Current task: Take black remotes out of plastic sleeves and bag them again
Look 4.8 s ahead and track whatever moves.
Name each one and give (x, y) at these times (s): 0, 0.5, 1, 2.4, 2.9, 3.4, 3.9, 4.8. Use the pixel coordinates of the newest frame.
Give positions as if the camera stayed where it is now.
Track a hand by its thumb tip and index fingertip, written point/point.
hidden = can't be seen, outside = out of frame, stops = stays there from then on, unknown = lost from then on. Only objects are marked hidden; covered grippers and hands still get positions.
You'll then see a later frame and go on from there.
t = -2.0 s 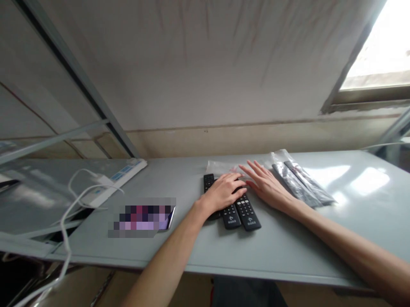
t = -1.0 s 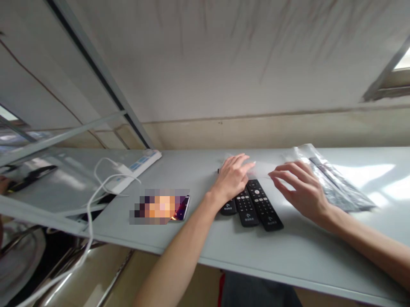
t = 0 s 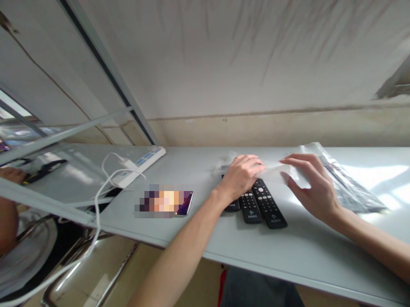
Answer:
clear plastic sleeve: (268, 171) (265, 167) (268, 170) (272, 164) (219, 152) (245, 161) (234, 158) (251, 160)
left hand: (259, 173)/(266, 170) (258, 170)/(258, 174) (256, 172)/(262, 174) (256, 162)/(265, 162) (207, 147)/(207, 135) (218, 149)/(219, 135) (216, 147)/(219, 138) (217, 152)/(211, 141)
right hand: (284, 173)/(281, 165) (283, 177)/(278, 173) (284, 177)/(280, 178) (280, 174)/(284, 152) (271, 179)/(276, 149) (267, 183)/(278, 148) (265, 186)/(273, 152) (290, 169)/(279, 167)

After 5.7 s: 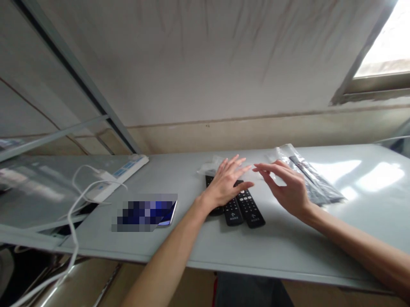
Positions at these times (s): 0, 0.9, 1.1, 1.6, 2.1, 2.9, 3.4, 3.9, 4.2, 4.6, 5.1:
clear plastic sleeve: (240, 169) (235, 170) (237, 170) (230, 171) (228, 172) (225, 175) (224, 176) (219, 178) (217, 180) (220, 174) (219, 176)
left hand: (254, 183)/(255, 169) (240, 176)/(237, 173) (239, 174)/(238, 173) (238, 176)/(242, 170) (227, 174)/(242, 166) (240, 174)/(239, 178) (238, 175)/(239, 175) (238, 178)/(246, 169) (241, 185)/(244, 179) (240, 181)/(243, 177) (246, 186)/(244, 187)
right hand: (263, 173)/(255, 168) (256, 178)/(253, 171) (257, 177)/(253, 165) (258, 176)/(258, 177) (259, 177)/(253, 177) (257, 177)/(255, 178) (253, 182)/(253, 186) (250, 187)/(242, 182) (249, 196)/(235, 187) (246, 199)/(235, 187) (244, 205)/(232, 193)

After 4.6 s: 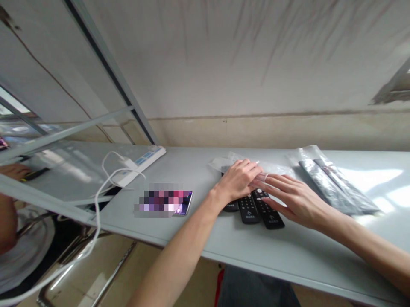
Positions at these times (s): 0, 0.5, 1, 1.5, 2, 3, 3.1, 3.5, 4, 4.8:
black remote control: (266, 208) (266, 208) (264, 203) (275, 185) (274, 178) (271, 169) (274, 173) (273, 175) (274, 174) (265, 172)
clear plastic sleeve: (237, 171) (237, 172) (228, 168) (226, 165) (223, 167) (213, 167) (216, 168) (231, 171) (233, 170) (236, 172)
left hand: (257, 179)/(261, 176) (264, 185)/(261, 186) (252, 175)/(256, 170) (247, 167)/(253, 165) (248, 169)/(253, 167) (240, 167)/(245, 165) (246, 170)/(250, 168) (255, 178)/(265, 158) (244, 172)/(251, 158) (248, 170)/(249, 171)
right hand: (265, 198)/(253, 185) (262, 204)/(250, 190) (261, 205)/(257, 182) (271, 185)/(267, 172) (272, 187)/(270, 172) (279, 180)/(272, 173) (276, 183)/(269, 176) (274, 184)/(271, 174) (274, 182)/(273, 169) (277, 177)/(288, 171)

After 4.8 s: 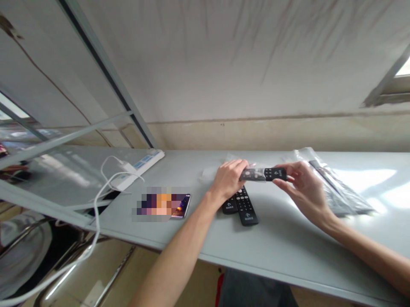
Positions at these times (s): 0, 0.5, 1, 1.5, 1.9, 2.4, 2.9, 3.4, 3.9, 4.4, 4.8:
black remote control: (259, 175) (230, 174) (232, 176) (230, 176) (253, 164) (268, 174) (302, 179) (302, 178) (305, 186) (309, 187) (312, 188)
clear plastic sleeve: (234, 175) (233, 174) (235, 176) (235, 176) (263, 162) (280, 173) (301, 172) (299, 171) (303, 180) (306, 181) (309, 183)
left hand: (245, 173)/(246, 173) (250, 174)/(252, 171) (249, 177)/(254, 173) (249, 177)/(256, 171) (242, 171)/(247, 161) (255, 182)/(262, 167) (255, 176)/(259, 169) (253, 183)/(260, 179) (249, 181)/(258, 181) stops
right hand: (273, 179)/(283, 174) (261, 191)/(257, 183) (266, 187)/(260, 182) (265, 189)/(254, 182) (294, 167)/(284, 160) (270, 180)/(269, 191) (286, 165)/(295, 160) (288, 171)/(303, 143) (293, 179)/(287, 149) (295, 185)/(277, 163) (276, 184)/(270, 182)

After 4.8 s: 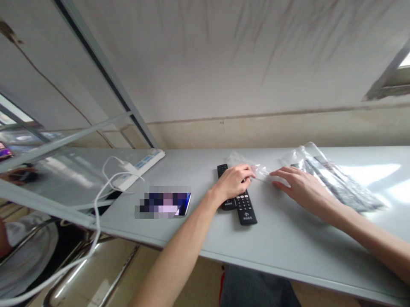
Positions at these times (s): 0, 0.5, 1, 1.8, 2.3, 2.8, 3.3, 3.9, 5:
clear plastic sleeve: (261, 171) (267, 168) (244, 152) (259, 170) (259, 172) (251, 168) (247, 173) (242, 174) (238, 173)
left hand: (248, 178)/(257, 180) (247, 174)/(254, 177) (261, 171)/(264, 159) (235, 161)/(253, 149) (242, 164)/(253, 154) (247, 168)/(251, 169) (253, 173)/(252, 175) (254, 175)/(263, 167) (242, 173)/(258, 167)
right hand: (276, 180)/(271, 179) (286, 169)/(284, 172) (274, 180)/(270, 181) (281, 179)/(273, 173) (279, 176)/(272, 174) (276, 176)/(274, 171) (271, 181)/(262, 169) (272, 180)/(265, 174) (270, 181)/(267, 183)

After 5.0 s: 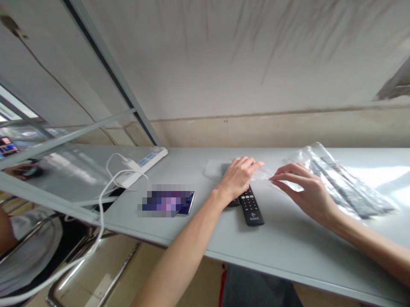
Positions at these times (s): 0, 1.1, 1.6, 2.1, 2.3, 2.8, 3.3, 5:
black remote control: (250, 206) (250, 206) (250, 206) (250, 206) (250, 206) (250, 206) (250, 206) (299, 173)
clear plastic sleeve: (243, 172) (256, 173) (256, 173) (258, 173) (259, 172) (247, 176) (234, 177) (225, 172)
left hand: (246, 173)/(263, 166) (242, 173)/(265, 158) (263, 175)/(269, 162) (245, 171)/(267, 165) (244, 173)/(267, 165) (246, 172)/(259, 170) (259, 182)/(262, 181) (250, 172)/(253, 165)
right hand: (276, 182)/(272, 184) (280, 182)/(279, 171) (279, 180)/(274, 178) (286, 174)/(288, 176) (283, 175)/(284, 172) (275, 184)/(269, 178) (270, 198)/(254, 186) (321, 151)/(316, 147)

